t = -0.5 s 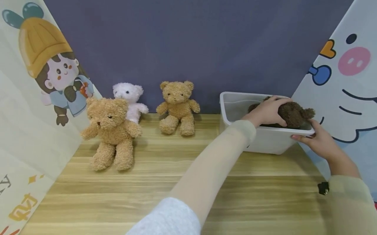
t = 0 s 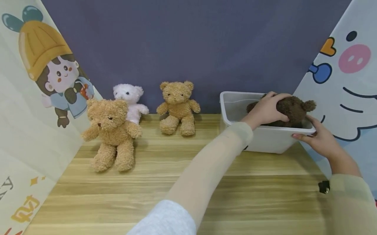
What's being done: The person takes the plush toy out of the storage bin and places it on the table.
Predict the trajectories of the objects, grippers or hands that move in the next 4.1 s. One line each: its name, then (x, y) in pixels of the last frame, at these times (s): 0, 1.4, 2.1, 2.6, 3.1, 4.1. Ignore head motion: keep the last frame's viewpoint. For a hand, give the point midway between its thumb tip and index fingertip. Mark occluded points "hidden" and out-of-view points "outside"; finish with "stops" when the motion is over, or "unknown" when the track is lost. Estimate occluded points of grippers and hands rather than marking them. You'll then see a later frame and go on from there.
dark brown teddy bear: (283, 111) (287, 76) (225, 104) (179, 124) (172, 139) (176, 139)
left hand: (296, 106) (267, 77) (205, 93) (167, 105) (165, 114) (174, 123)

